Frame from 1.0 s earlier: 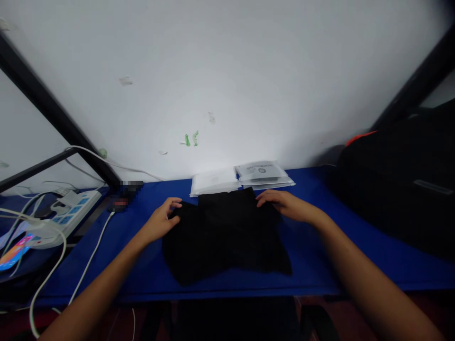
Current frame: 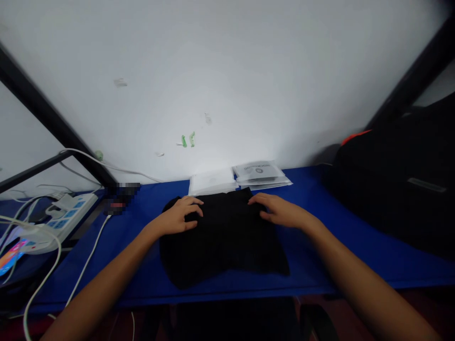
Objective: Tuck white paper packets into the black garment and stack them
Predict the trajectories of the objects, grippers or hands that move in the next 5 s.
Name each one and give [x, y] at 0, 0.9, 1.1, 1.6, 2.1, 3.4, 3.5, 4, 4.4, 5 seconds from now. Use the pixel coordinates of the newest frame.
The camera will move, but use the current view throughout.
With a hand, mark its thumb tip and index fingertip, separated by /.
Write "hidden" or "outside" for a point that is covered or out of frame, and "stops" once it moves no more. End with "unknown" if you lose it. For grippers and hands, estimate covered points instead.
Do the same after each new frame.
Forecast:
black underwear garment: [225, 220] [222, 224] [220, 233] [222, 253] stops
white translucent packet: [258, 171] [258, 171] [258, 171] [256, 172] [228, 187] [218, 213] [228, 209] [227, 215] stops
left hand: [195, 220]/[201, 216] [196, 232]/[195, 231] [195, 278]/[197, 265] [211, 257]/[212, 221] [216, 259]/[217, 222] [222, 223]/[223, 225] [210, 217]/[211, 219] [204, 227]/[207, 227] [219, 240]/[214, 234] [213, 232]/[208, 234]
right hand: [262, 212]/[248, 206] [257, 225]/[258, 224] [268, 256]/[267, 249] [263, 181]/[257, 172] [240, 192]/[228, 182] [255, 224]/[245, 227] [261, 218]/[254, 219] [267, 222]/[263, 225] [262, 230]/[257, 231] [266, 225]/[258, 226]

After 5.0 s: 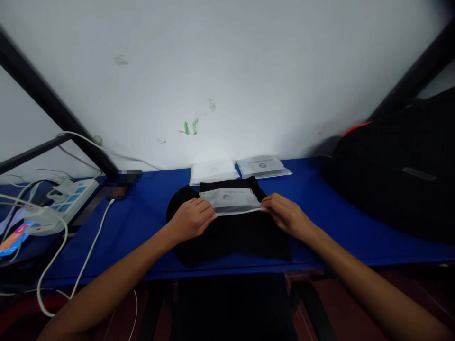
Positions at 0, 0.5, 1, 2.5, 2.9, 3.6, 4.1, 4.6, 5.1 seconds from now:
white translucent packet: [230, 201] [231, 201] [232, 200] [225, 204] [226, 169] [216, 168] stops
black underwear garment: hidden hidden hidden [234, 225] [244, 217] [231, 201] [227, 207] stops
left hand: [216, 215]/[212, 218] [225, 220]/[223, 218] [226, 214]/[222, 213] [200, 222]/[220, 206] [200, 178]/[210, 168] [227, 216]/[228, 184] [191, 211]/[194, 195] [184, 218]/[188, 200] [187, 197]/[188, 190]
right hand: [267, 210]/[260, 211] [266, 209]/[261, 210] [272, 212]/[259, 208] [249, 237]/[236, 231] [256, 229]/[235, 223] [261, 207]/[245, 206] [274, 205]/[265, 208] [284, 204]/[266, 207] [271, 220]/[256, 206]

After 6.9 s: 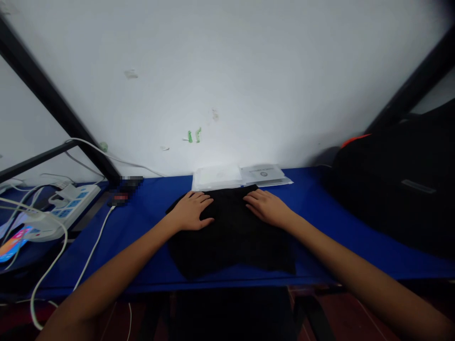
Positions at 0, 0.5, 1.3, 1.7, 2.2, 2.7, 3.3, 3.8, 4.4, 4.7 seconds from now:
black underwear garment: [230, 214] [229, 216] [231, 231] [231, 230] [232, 244] stops
white translucent packet: [264, 174] [264, 174] [264, 174] [264, 174] [263, 174] [272, 172] [225, 207] [216, 204] [229, 203] [229, 204]
left hand: [214, 220]/[215, 202] [212, 218]/[210, 205] [202, 240]/[197, 237] [196, 239]/[191, 212] [225, 251]/[220, 214] [226, 255]/[222, 218] [214, 224]/[219, 222] [229, 213]/[232, 207] [206, 209]/[208, 211] [196, 212]/[198, 214]
right hand: [249, 204]/[245, 202] [246, 207]/[246, 195] [275, 267]/[278, 269] [289, 262]/[283, 262] [270, 187]/[261, 178] [275, 175]/[271, 171] [232, 214]/[230, 211] [246, 213]/[240, 210] [260, 206]/[254, 208] [265, 208]/[261, 210]

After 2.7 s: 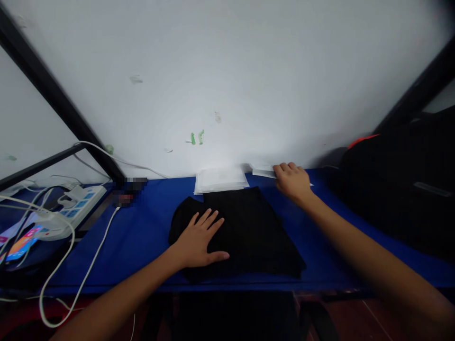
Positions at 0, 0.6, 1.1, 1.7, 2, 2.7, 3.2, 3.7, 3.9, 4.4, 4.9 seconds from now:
white translucent packet: [276, 173] [228, 208] [219, 205] [231, 205] [231, 205] [230, 211] [233, 207] [230, 206] [232, 187] [231, 177] [222, 177]
left hand: [229, 257]/[225, 219] [216, 225]/[221, 224] [232, 214]/[235, 209] [209, 210]/[211, 212] [199, 214]/[200, 215] [226, 227]/[219, 226] [230, 215]/[226, 216] [206, 211]/[223, 199] [208, 185]/[220, 177] [212, 176]/[221, 170] [215, 183]/[217, 180]
right hand: [278, 176]/[274, 172] [235, 216]/[232, 213] [249, 214]/[243, 212] [263, 207]/[257, 209] [269, 209]/[264, 212] [270, 218]/[259, 217] [236, 225]/[227, 219] [257, 254]/[237, 244] [256, 252]/[238, 246] [258, 242]/[240, 242] [258, 236]/[237, 234]

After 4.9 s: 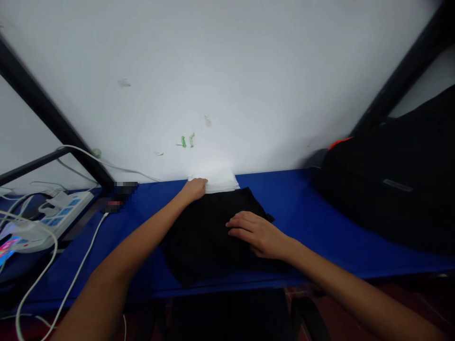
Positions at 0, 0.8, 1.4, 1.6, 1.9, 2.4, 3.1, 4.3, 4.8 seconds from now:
black underwear garment: [233, 227] [228, 219] [225, 225] [224, 225] [222, 226] [226, 222] [223, 218] [226, 237] [228, 237]
left hand: [207, 186]/[209, 182] [207, 229]/[209, 202] [200, 235]/[197, 205] [195, 228]/[195, 206] [177, 217]/[180, 197] [196, 227]/[206, 222] [204, 216]/[204, 209] [204, 259]/[207, 222] [211, 263]/[213, 224]
right hand: [248, 236]/[228, 235] [264, 220]/[248, 220] [275, 220]/[257, 220] [276, 220]/[259, 221] [275, 216]/[258, 217] [269, 225]/[254, 217] [243, 202]/[242, 194] [286, 263]/[278, 273] [242, 214]/[241, 201]

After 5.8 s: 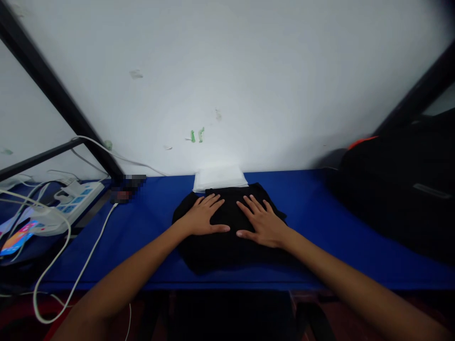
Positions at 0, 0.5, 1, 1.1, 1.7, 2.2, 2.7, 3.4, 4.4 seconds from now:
right hand: [238, 234]/[238, 203] [231, 222]/[229, 197] [233, 222]/[231, 199] [233, 223]/[231, 199] [234, 224]/[231, 200] [234, 224]/[232, 200] [234, 225]/[231, 200] [235, 224]/[232, 199] [257, 252]/[231, 233]

